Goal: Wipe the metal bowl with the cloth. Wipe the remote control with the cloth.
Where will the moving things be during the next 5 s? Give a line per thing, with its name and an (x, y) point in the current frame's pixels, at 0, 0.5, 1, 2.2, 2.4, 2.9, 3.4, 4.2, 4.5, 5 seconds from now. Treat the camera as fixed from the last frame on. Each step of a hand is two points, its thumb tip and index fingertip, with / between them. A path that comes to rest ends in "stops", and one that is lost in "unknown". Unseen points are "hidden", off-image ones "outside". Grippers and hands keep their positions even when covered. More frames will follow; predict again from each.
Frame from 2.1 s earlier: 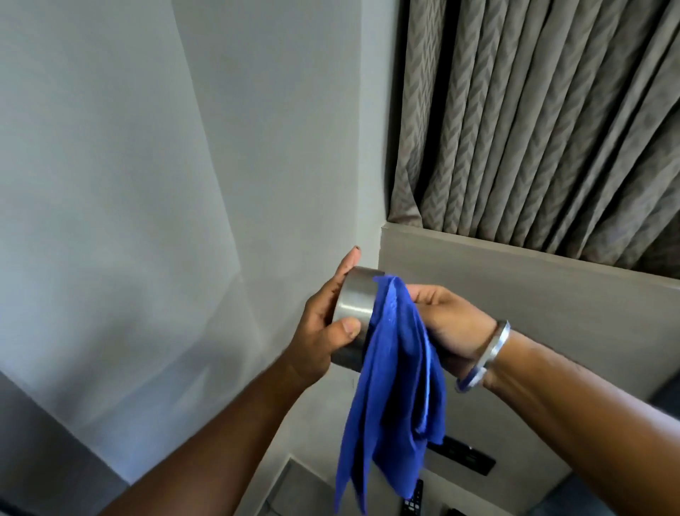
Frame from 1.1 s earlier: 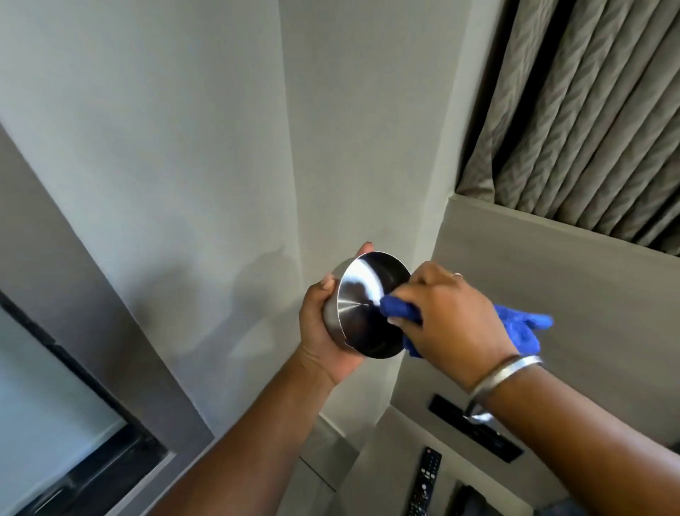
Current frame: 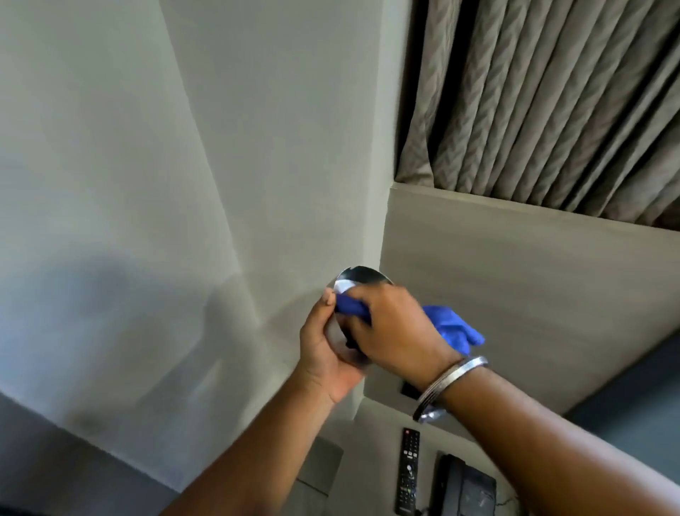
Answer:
blue cloth: (444, 328) (489, 410) (443, 485) outside (519, 464) (321, 254) (267, 264) (282, 321) (321, 334) (347, 437)
round metal bowl: (356, 309) (345, 369) (360, 450) (361, 459) stops
black remote control: (408, 471) (408, 471) (408, 471) (425, 450) (423, 419) (310, 316) (264, 333) (264, 345) (286, 361) (268, 309)
left hand: (347, 299)/(380, 298) (329, 342)/(361, 344) (348, 432)/(354, 436) (429, 429)/(429, 434) (413, 373)/(425, 393) (264, 233)/(306, 241) (230, 229)/(279, 248) (213, 222)/(270, 246) (251, 224)/(311, 255) (213, 192)/(271, 208)
right hand: (345, 321)/(355, 329) (595, 335)/(509, 336) (473, 486)/(455, 470) outside (537, 459)/(514, 440) (312, 327)/(283, 309) (274, 290)/(252, 272) (287, 344)/(256, 329) (323, 327)/(296, 307) (350, 409)/(310, 400)

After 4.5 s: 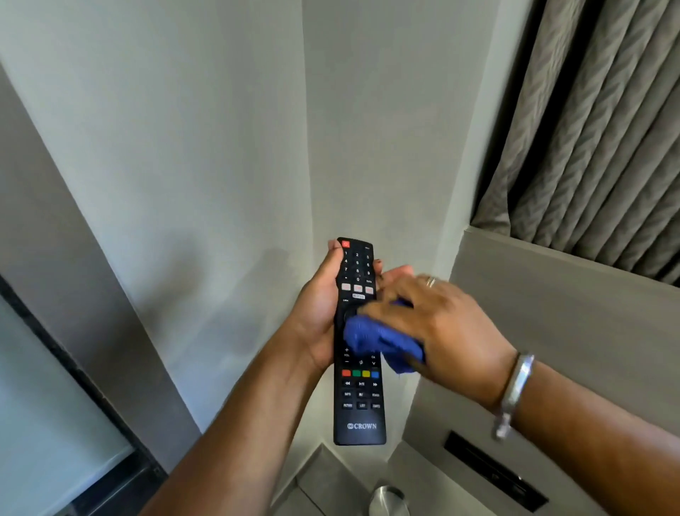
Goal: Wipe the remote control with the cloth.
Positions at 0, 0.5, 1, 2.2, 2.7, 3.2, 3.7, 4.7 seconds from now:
blue cloth: (382, 338) (390, 430) (401, 362) (413, 334) (432, 270) (438, 363) (459, 423) (462, 312)
black remote control: (358, 340) (349, 300) (366, 298) (386, 336) (418, 365) (397, 339) (405, 343) (443, 366)
left hand: (343, 238)/(386, 272) (319, 211)/(360, 229) (344, 204)/(386, 229) (360, 243)/(404, 264) (396, 263)/(444, 275) (377, 250)/(419, 270) (391, 256)/(432, 280) (426, 270)/(466, 294)
right hand: (385, 333)/(366, 311) (397, 408)/(364, 389) (407, 365)/(393, 340) (421, 344)/(396, 312) (426, 276)/(405, 247) (449, 365)/(420, 341) (448, 421)/(419, 404) (457, 326)/(444, 300)

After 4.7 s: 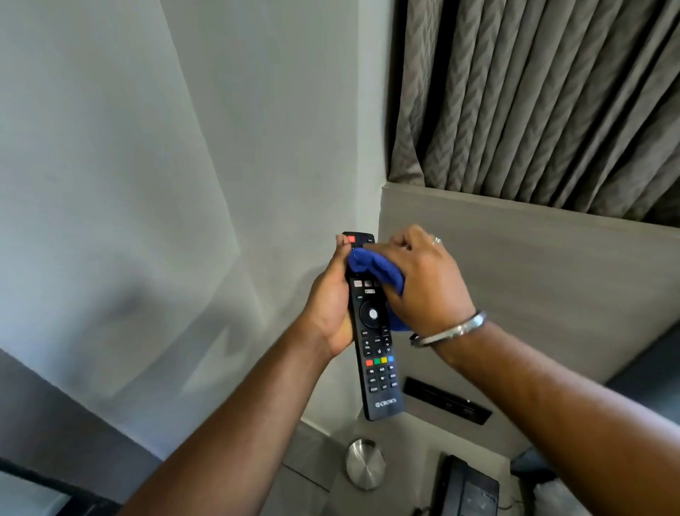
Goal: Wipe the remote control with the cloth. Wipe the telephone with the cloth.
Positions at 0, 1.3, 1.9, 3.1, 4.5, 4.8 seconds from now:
blue cloth: (382, 271) (476, 515) outside outside outside outside
black remote control: (372, 328) (420, 454) stops
left hand: (343, 235)/(386, 252) (439, 441)/(432, 429) (462, 460)/(460, 465) stops
right hand: (380, 286)/(363, 263) (471, 501)/(490, 481) outside/(472, 497) outside outside outside

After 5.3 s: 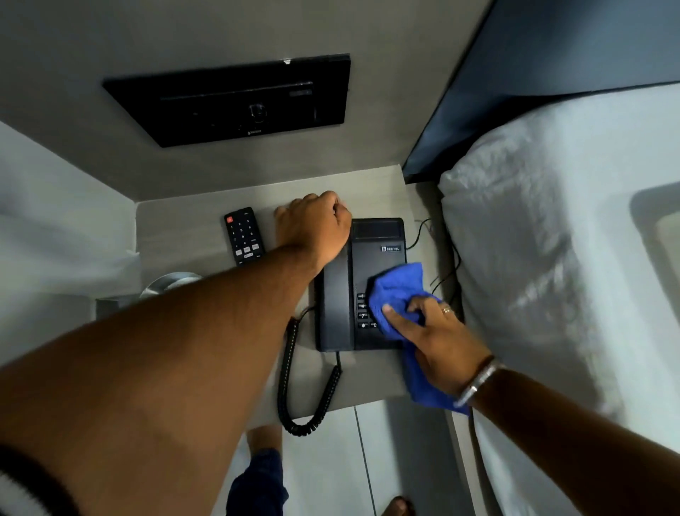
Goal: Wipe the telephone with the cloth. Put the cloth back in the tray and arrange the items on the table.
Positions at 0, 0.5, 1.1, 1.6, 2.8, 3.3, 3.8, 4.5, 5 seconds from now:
blue cloth: (402, 303) (349, 291) (373, 293) (375, 265) (367, 329) (581, 239) outside outside hidden
black corded telephone: (361, 282) (361, 282) (361, 282) (352, 294) (383, 297) (383, 297) (383, 297) (376, 294) (362, 252)
left hand: (335, 202)/(335, 208) (326, 207)/(335, 207) (322, 294)/(305, 262) (292, 273)/(274, 239) (278, 160)/(300, 190) (599, 134)/(570, 144) outside (366, 353)/(322, 246) (343, 294)/(307, 197)
right hand: (422, 345)/(387, 307) (358, 349)/(335, 316) (370, 316)/(355, 275) (374, 225)/(358, 192) (336, 297)/(303, 285) outside outside (387, 324)/(423, 265) (374, 272)/(410, 228)

